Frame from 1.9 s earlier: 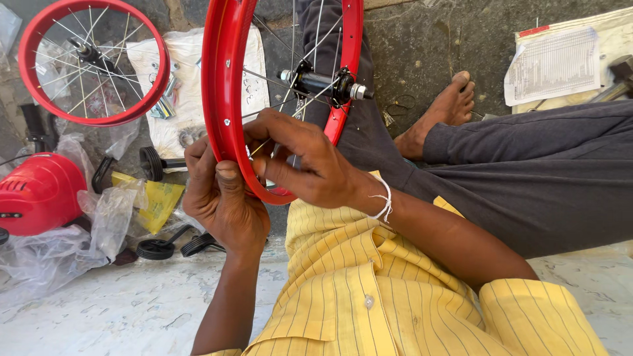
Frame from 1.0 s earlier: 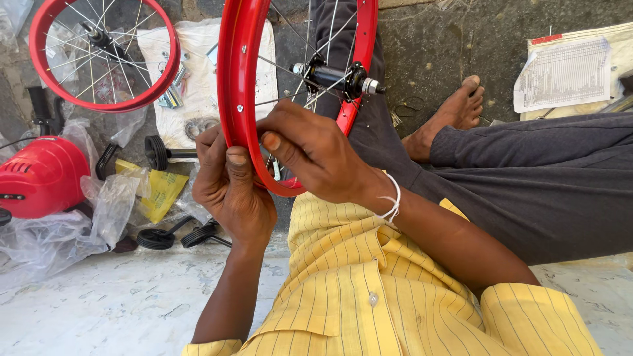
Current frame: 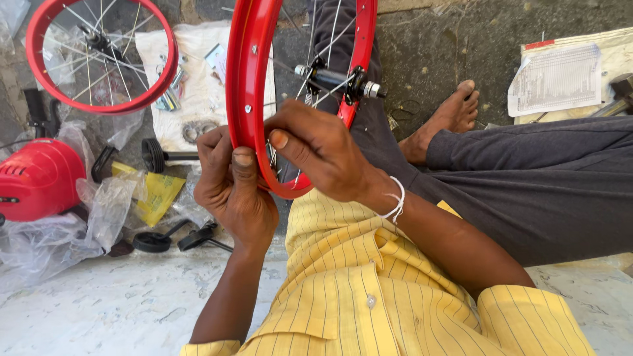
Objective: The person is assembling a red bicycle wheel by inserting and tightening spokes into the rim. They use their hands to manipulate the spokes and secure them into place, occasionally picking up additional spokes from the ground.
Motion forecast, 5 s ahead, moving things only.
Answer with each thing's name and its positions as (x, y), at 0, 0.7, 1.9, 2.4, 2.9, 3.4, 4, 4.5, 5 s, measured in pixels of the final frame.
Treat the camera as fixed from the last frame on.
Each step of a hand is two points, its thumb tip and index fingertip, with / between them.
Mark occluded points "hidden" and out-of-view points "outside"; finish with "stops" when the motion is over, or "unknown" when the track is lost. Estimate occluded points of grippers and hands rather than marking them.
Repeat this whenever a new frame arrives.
red bicycle wheel with black hub: (309, 77) (317, 76) (313, 74) (318, 79) (302, 52) (329, 21) (316, 6) outside outside
left hand: (247, 152)/(243, 129) (252, 152)/(251, 128) (253, 189)/(272, 174) (263, 190)/(282, 170) (283, 153)/(271, 131) (319, 86)/(280, 32) (333, 74)/(282, 17) (331, 56)/outside (345, 82)/(267, 6)
right hand: (269, 145)/(263, 135) (272, 154)/(265, 143) outside outside outside (386, 82)/(367, 98) (348, 52)/(360, 51) (336, 31)/(345, 36) (391, 27)/(399, 13)

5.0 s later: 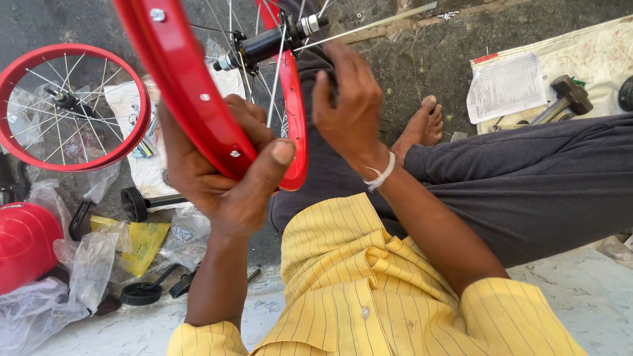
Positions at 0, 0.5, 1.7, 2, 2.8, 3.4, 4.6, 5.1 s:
red bicycle wheel with black hub: (232, 49) (243, 39) (255, 90) (256, 93) (248, 62) (259, 61) (267, 102) (298, 87)
left hand: (284, 132)/(204, 81) (303, 139)/(231, 91) (289, 147)/(260, 95) (305, 163)/(265, 115) (292, 151)/(262, 116) (311, 138)/(287, 104) (212, 110)/(208, 93) (203, 86)/(224, 101)
right hand: (324, 72)/(329, 60) (288, 70)/(303, 54) (290, 113)/(272, 97) (287, 117)/(273, 101) outside outside (289, 122)/(270, 111) (300, 117)/(274, 99)

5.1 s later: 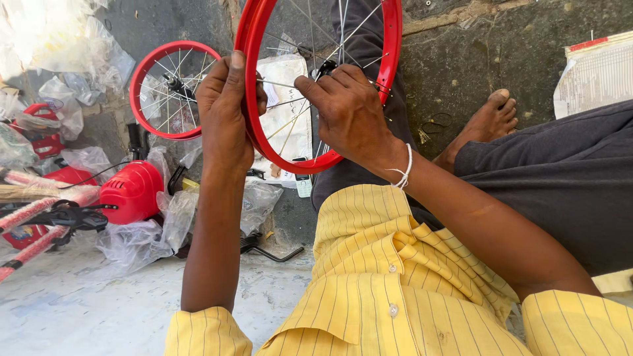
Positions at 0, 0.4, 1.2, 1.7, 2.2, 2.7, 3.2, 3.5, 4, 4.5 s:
red bicycle wheel with black hub: (321, 67) (321, 71) (326, 72) (308, 78) (304, 93) (301, 93) (306, 78) (309, 83) (311, 81) (306, 66)
left hand: (232, 56)/(253, 74) (222, 67)/(247, 78) (220, 85)/(251, 80) (282, 116)/(271, 77) (271, 115)/(277, 73) (268, 112)/(279, 85) (244, 96)/(271, 78) (270, 121)/(273, 75) (256, 123)/(270, 116) (246, 103)/(260, 107)
right hand: (323, 99)/(298, 78) (322, 109)/(298, 86) (319, 114)/(301, 95) (325, 123)/(309, 111) (327, 126)/(311, 115) (320, 130)/(306, 121) (320, 124)/(304, 110) (312, 126)/(301, 104) (314, 121)/(299, 99) (311, 111)/(292, 88)

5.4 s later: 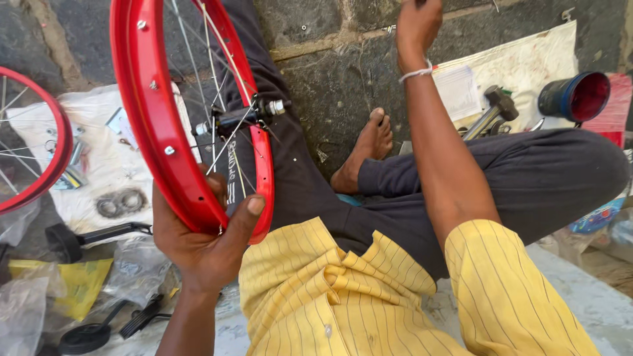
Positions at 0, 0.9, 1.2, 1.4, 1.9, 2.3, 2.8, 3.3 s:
red bicycle wheel with black hub: (208, 114) (201, 98) (197, 106) (198, 116) (185, 117) (181, 119) (190, 118) (207, 109)
small silver spoke nipple: hidden hidden (240, 120) (215, 164) (224, 168) (216, 169) hidden hidden
left hand: (257, 200)/(208, 181) (277, 162)/(232, 137) (277, 154)/(239, 134) (273, 160)/(231, 133) (265, 164)/(228, 144) (263, 169)/(213, 130) (262, 168)/(229, 128) (211, 177)/(173, 131)
right hand: (401, 6)/(410, 4) (342, 0)/(346, 7) (244, 101)/(224, 73) (229, 159)/(193, 129) (235, 158)/(213, 150) (228, 168)/(209, 160) (229, 171)/(231, 164) (241, 157)/(230, 143)

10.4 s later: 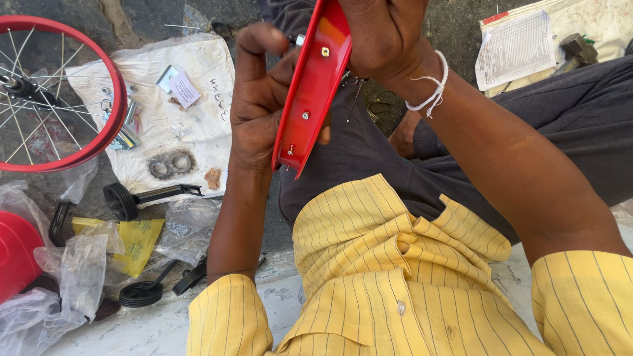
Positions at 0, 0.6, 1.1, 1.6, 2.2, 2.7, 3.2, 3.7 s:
red bicycle wheel with black hub: (318, 69) (308, 65) (286, 60) (275, 60) (269, 53) (269, 39) (255, 43) (246, 37)
left hand: (306, 105)/(282, 66) (299, 106)/(273, 69) (249, 124)/(224, 72) (199, 136)/(205, 105) (198, 136)/(206, 113) (220, 149)/(225, 135) (297, 128)/(234, 78) (288, 126)/(233, 75)

